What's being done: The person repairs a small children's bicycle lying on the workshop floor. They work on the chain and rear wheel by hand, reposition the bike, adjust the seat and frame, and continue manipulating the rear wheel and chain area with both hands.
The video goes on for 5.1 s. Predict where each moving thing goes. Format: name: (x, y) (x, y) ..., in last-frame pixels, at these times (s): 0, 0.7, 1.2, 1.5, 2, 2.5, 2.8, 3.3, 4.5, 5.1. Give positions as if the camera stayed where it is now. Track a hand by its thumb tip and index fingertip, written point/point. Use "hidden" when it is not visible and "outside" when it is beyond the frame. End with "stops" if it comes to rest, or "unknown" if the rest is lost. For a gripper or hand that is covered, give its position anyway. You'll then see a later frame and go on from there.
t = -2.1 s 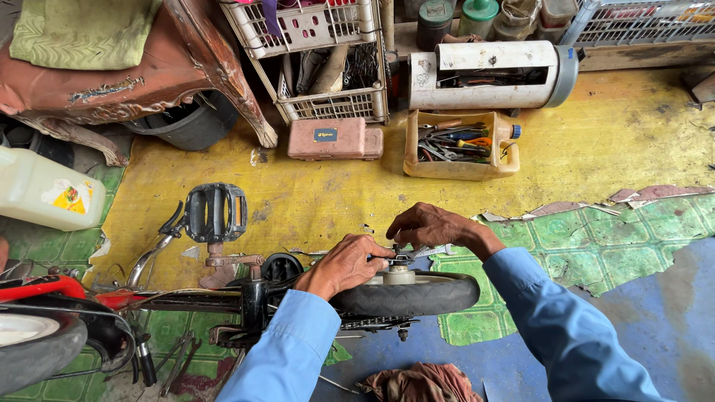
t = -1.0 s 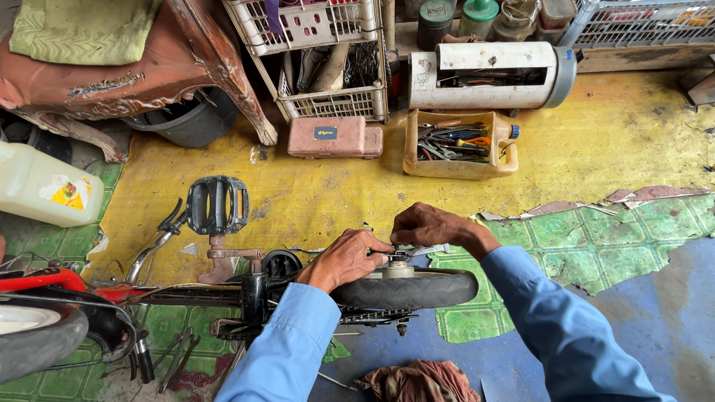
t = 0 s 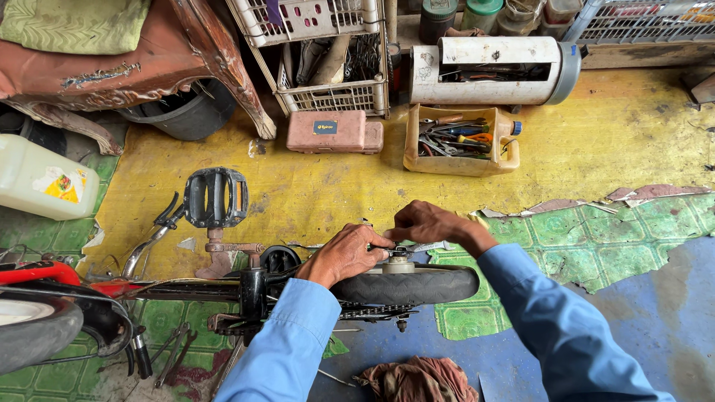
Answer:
small red and black children's bicycle: (226, 291) (224, 291) (225, 291) (223, 290) (225, 289) (224, 289) (225, 289) (223, 286) (207, 263) (207, 263)
left hand: (385, 256)/(390, 245) (384, 254)/(390, 243) (384, 255)/(389, 244) (383, 255)/(388, 244) (381, 253)/(388, 241) (382, 253)/(387, 240) (381, 253)/(387, 242) (381, 250)/(386, 239) (341, 200)/(345, 191) outside
right hand: (387, 234)/(405, 239) (389, 234)/(404, 238) (393, 236)/(396, 239) (394, 236)/(397, 240) (394, 237)/(398, 239) (393, 234)/(396, 236) (391, 236)/(396, 239) (392, 231)/(401, 238) (372, 210)/(381, 215) (407, 191)/(413, 190)

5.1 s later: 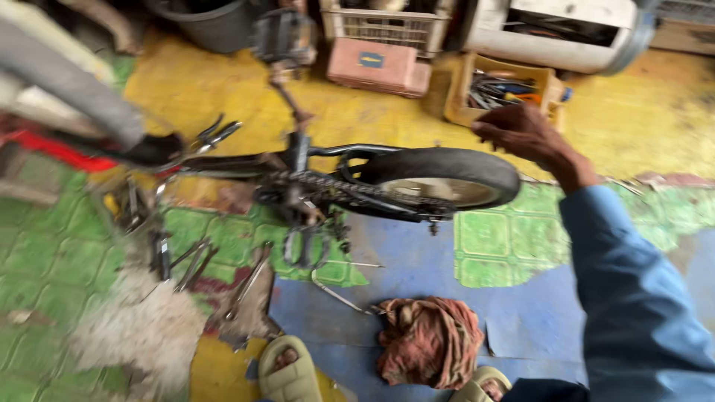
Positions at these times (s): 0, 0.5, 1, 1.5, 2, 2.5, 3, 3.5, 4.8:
small red and black children's bicycle: (263, 170) (263, 170) (263, 170) (263, 170) (278, 165) (284, 174) (278, 190) (230, 181) (240, 132)
left hand: (481, 369)/(488, 342) outside (242, 185)/(245, 201) (175, 171)/(207, 188) (190, 159)/(211, 157) (198, 141)/(202, 143) (190, 119)/(199, 127) (125, 77)/(146, 72) (151, 12)/outside
right hand: (478, 128)/(479, 130) (478, 120)/(481, 114) (396, 126)/(401, 118) (324, 165)/(342, 146) (350, 138)/(368, 143) (349, 157)/(364, 156) (346, 213)/(378, 207) (333, 268)/(363, 248) (329, 102)/(325, 116)

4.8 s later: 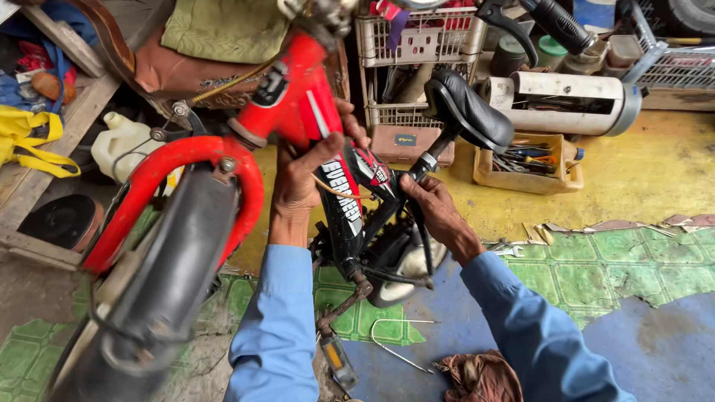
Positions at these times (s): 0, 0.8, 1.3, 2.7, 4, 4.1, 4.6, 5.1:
small red and black children's bicycle: (352, 207) (364, 235) (361, 239) (335, 217) (392, 220) stops
left hand: (339, 141)/(345, 108) (289, 218)/(316, 194) (319, 232)/(342, 236) (217, 128)/(206, 126) (259, 122)/(249, 111) (261, 123)/(249, 108) (277, 135)/(255, 105) (289, 138)/(266, 108)
right hand: (405, 179)/(398, 190) (402, 223)/(412, 218) (395, 233)/(405, 232) (369, 250)/(369, 228) (474, 268)/(480, 244) (475, 267)/(480, 245) (470, 269)/(470, 241) (470, 268)/(467, 236)

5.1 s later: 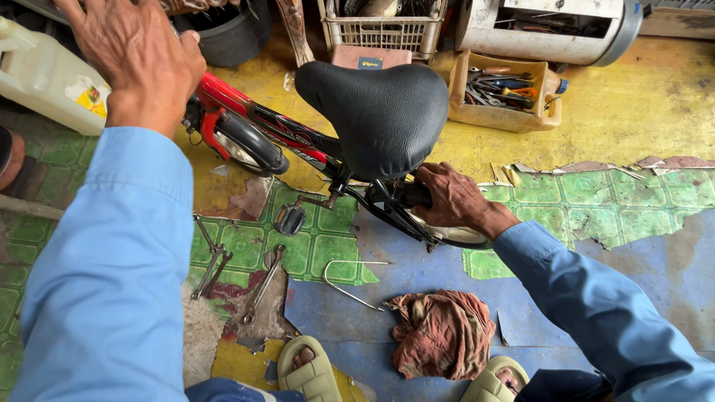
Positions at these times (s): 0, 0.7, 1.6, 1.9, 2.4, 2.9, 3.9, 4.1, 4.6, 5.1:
small red and black children's bicycle: (321, 151) (316, 159) (302, 165) (294, 175) (302, 179) (307, 173) (304, 160) stops
left hand: (187, 46)/(147, 1) (236, 115)/(225, 108) (392, 202)/(381, 193) (386, 204)/(379, 196) (373, 209)/(368, 204) (369, 216)/(366, 212) (391, 196)/(388, 196) (394, 193)/(390, 196) (389, 191)/(386, 188) (387, 191)/(385, 189)
right hand: (416, 211)/(417, 176) (396, 229)/(412, 181) (396, 228)/(416, 181) (422, 164)/(424, 157) (405, 174)/(392, 164) (424, 193)/(407, 191) (457, 158)/(454, 152) (452, 174)/(449, 167) (427, 214)/(418, 192) (416, 214)/(406, 199)

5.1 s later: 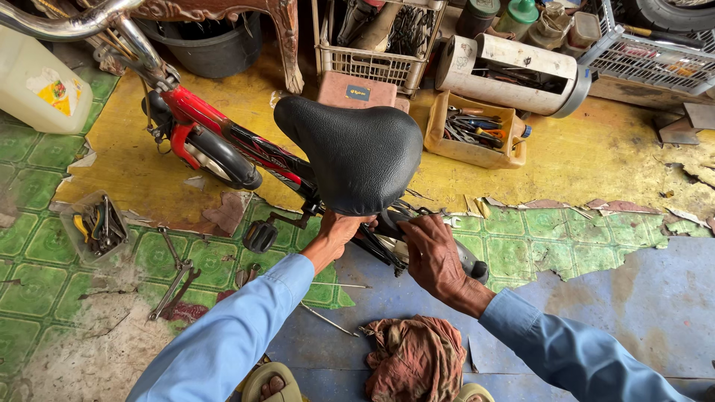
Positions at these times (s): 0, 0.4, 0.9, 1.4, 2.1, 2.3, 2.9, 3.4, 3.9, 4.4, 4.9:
small red and black children's bicycle: (304, 176) (305, 173) (304, 174) (304, 169) (305, 165) (306, 164) (305, 163) (305, 164) (306, 164) (301, 159) (305, 157)
left hand: (376, 214)/(374, 212) (375, 213)/(374, 211) (376, 215)/(374, 210) (370, 203)/(376, 206) (374, 197)/(374, 202) (375, 196)/(373, 201) (373, 195)/(374, 201) (372, 197)/(369, 204) (372, 197)/(369, 205) (372, 197)/(370, 205) (385, 208)/(373, 203)
right hand: (408, 239)/(399, 223) (407, 244)/(396, 225) (400, 253)/(398, 222) (404, 248)/(408, 212) (424, 217)/(408, 168) (425, 215)/(403, 174) (427, 207)/(422, 181) (430, 209)/(431, 191) (400, 233)/(415, 212) (413, 247)/(417, 241) (415, 244)/(417, 237)

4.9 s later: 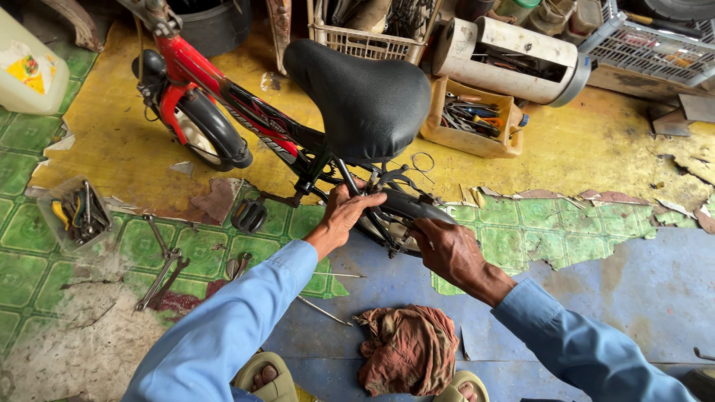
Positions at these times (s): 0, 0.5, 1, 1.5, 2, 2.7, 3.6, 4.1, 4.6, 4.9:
left hand: (382, 197)/(370, 192) (380, 206)/(373, 198) (377, 206)/(368, 194) (394, 220)/(349, 197) (420, 241)/(356, 212) (416, 237)/(355, 208) (395, 214)/(345, 195) (384, 211)/(368, 206) stops
right hand: (413, 234)/(416, 227) (409, 233)/(418, 225) (425, 214)/(427, 198) (424, 216)/(426, 198) (419, 220)/(423, 203) (422, 216)/(422, 194) (424, 216)/(421, 194) (422, 216)/(423, 196) (401, 248)/(425, 194) (389, 251)/(419, 201)

